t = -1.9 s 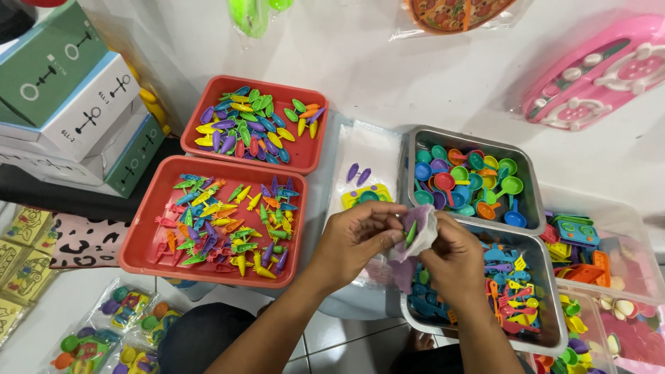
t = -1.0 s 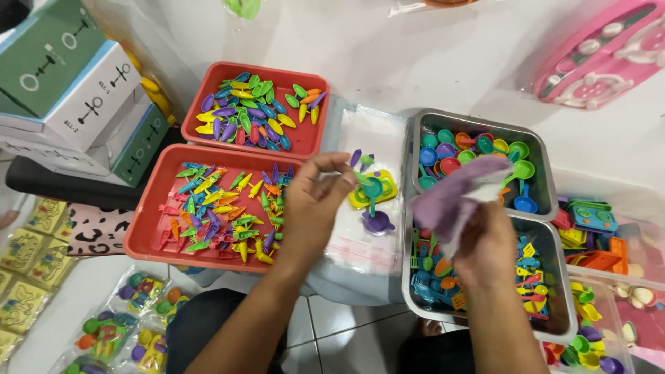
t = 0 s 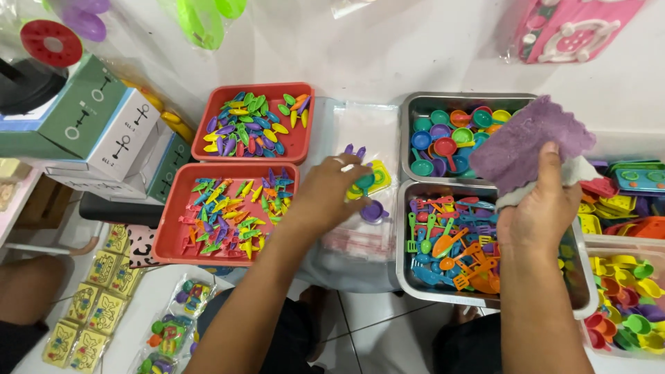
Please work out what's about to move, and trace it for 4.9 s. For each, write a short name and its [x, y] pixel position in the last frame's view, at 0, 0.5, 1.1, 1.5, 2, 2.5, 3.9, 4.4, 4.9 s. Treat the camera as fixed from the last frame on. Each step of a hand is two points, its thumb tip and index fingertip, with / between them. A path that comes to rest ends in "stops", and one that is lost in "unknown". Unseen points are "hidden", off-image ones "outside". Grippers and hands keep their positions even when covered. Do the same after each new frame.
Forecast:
purple and grey cloth: [532, 149] [559, 148] [604, 152] [439, 173] [410, 200] [405, 207] [385, 218] [388, 218] [386, 212]
orange toy utensil set: [450, 245] [450, 245] [455, 217] [398, 194] [374, 208] [366, 235] [366, 199] [371, 203] hidden
left hand: [365, 200]/[366, 168] [407, 205]/[411, 186] [452, 224]/[444, 219] [385, 185]/[376, 177] [384, 214]/[374, 187] [373, 203]/[370, 201] stops
right hand: [554, 149]/[565, 144] [595, 149]/[601, 149] [642, 153]/[638, 150] [439, 179]/[437, 174] [386, 213]/[396, 199] [391, 215]/[394, 200] [384, 212]/[390, 216] [389, 209]/[387, 205] [387, 206]/[386, 204]

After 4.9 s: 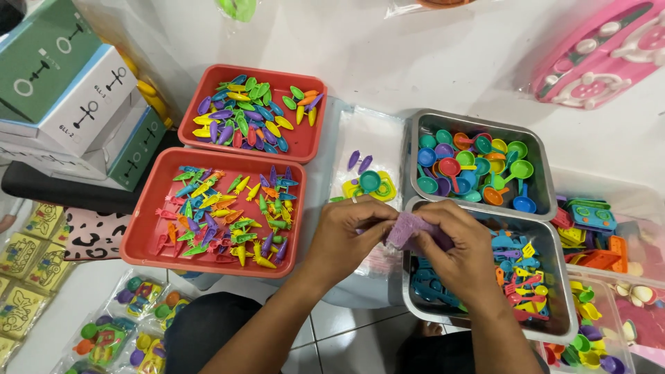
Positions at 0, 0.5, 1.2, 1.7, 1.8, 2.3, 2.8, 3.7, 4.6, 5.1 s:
purple and grey cloth: [410, 231] [430, 230] [432, 218] [428, 232] [429, 232] [432, 218] [462, 201] [431, 205] [424, 222] [410, 219]
orange toy utensil set: hidden hidden [407, 203] [407, 212] [406, 211] [402, 204] [384, 188] [413, 215] [393, 195] [406, 190]
left hand: [398, 221]/[403, 219] [408, 238]/[420, 203] [390, 212]/[384, 190] [396, 209]/[400, 207] [397, 212]/[399, 208] [386, 203]/[388, 203] [364, 184]/[370, 187] [394, 210]/[394, 205] [368, 190]/[371, 186] [392, 209]/[386, 199]
right hand: [412, 225]/[411, 223] [432, 213]/[430, 216] [437, 208]/[433, 200] [429, 227]/[425, 212] [430, 227]/[425, 210] [438, 211]/[431, 210] [506, 202]/[475, 184] [422, 213]/[422, 213] [457, 209]/[440, 211] [413, 220]/[412, 208]

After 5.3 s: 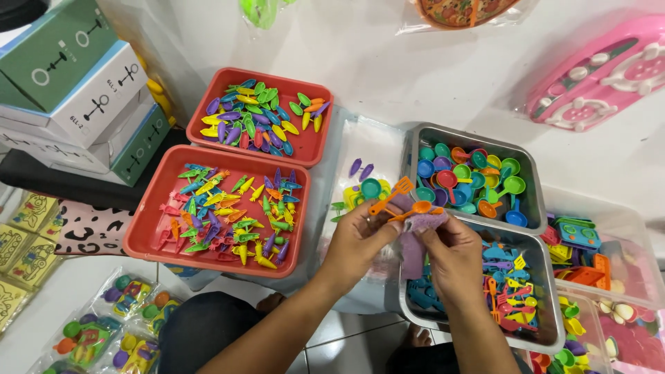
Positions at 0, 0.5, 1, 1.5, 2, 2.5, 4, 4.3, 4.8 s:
purple and grey cloth: [418, 235] [428, 238] [410, 229] [412, 253] [418, 233] [420, 242] [431, 225] [421, 230] [411, 235]
orange toy utensil set: [405, 206] [400, 221] [390, 215] [386, 216] [400, 208] [404, 212] [351, 175] stops
left hand: [406, 225]/[403, 211] [415, 242]/[410, 229] [401, 224]/[394, 217] [400, 228]/[394, 213] [402, 225]/[399, 214] [408, 227]/[410, 217] [426, 195]/[437, 193] [409, 215]/[407, 202] [390, 231]/[391, 193]
right hand: [412, 224]/[415, 219] [432, 218]/[428, 232] [407, 232]/[415, 209] [413, 231]/[419, 234] [413, 230]/[416, 215] [413, 233]/[420, 230] [486, 205]/[444, 190] [444, 211]/[444, 196] [437, 230]/[454, 192]

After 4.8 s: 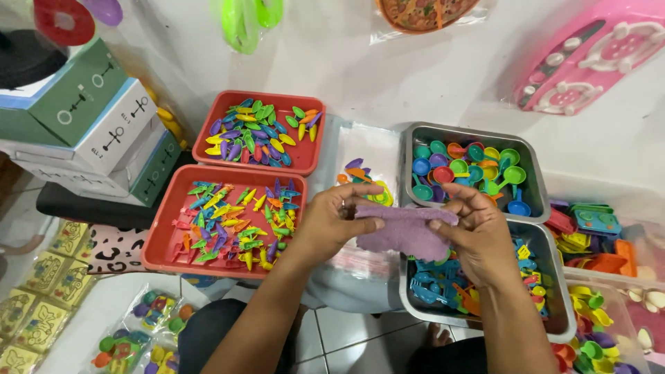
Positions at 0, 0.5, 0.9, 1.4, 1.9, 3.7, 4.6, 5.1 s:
purple and grey cloth: [404, 231] [396, 226] [402, 235] [404, 228] [410, 228] [402, 138] stops
yellow toy stove: [378, 194] [378, 194] [378, 194] [378, 194] [378, 194] [370, 198] [363, 173] [357, 173]
teal toy pan: hidden hidden hidden hidden hidden [366, 190] [357, 161] [354, 163]
left hand: [381, 227]/[381, 191] [380, 208]/[379, 214] [388, 232]/[385, 192] [389, 230]/[390, 203] [392, 230]/[393, 202] unknown
right hand: [431, 223]/[445, 186] [436, 214]/[431, 210] [427, 223]/[441, 192] [438, 218]/[435, 195] [430, 209]/[431, 209] [378, 204]/[377, 178] [354, 210]/[359, 201] [359, 243]/[359, 233]

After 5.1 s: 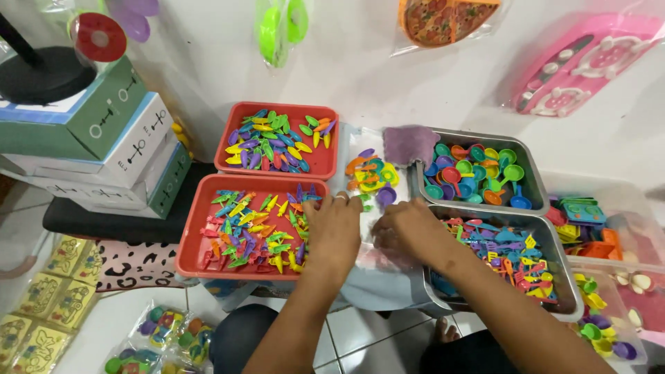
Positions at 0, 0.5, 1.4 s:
left hand: [352, 224]/[360, 214] [349, 225]/[369, 209] [365, 220]/[366, 220]
right hand: [379, 246]/[379, 237] [383, 229]/[381, 228] [374, 219]/[368, 208]

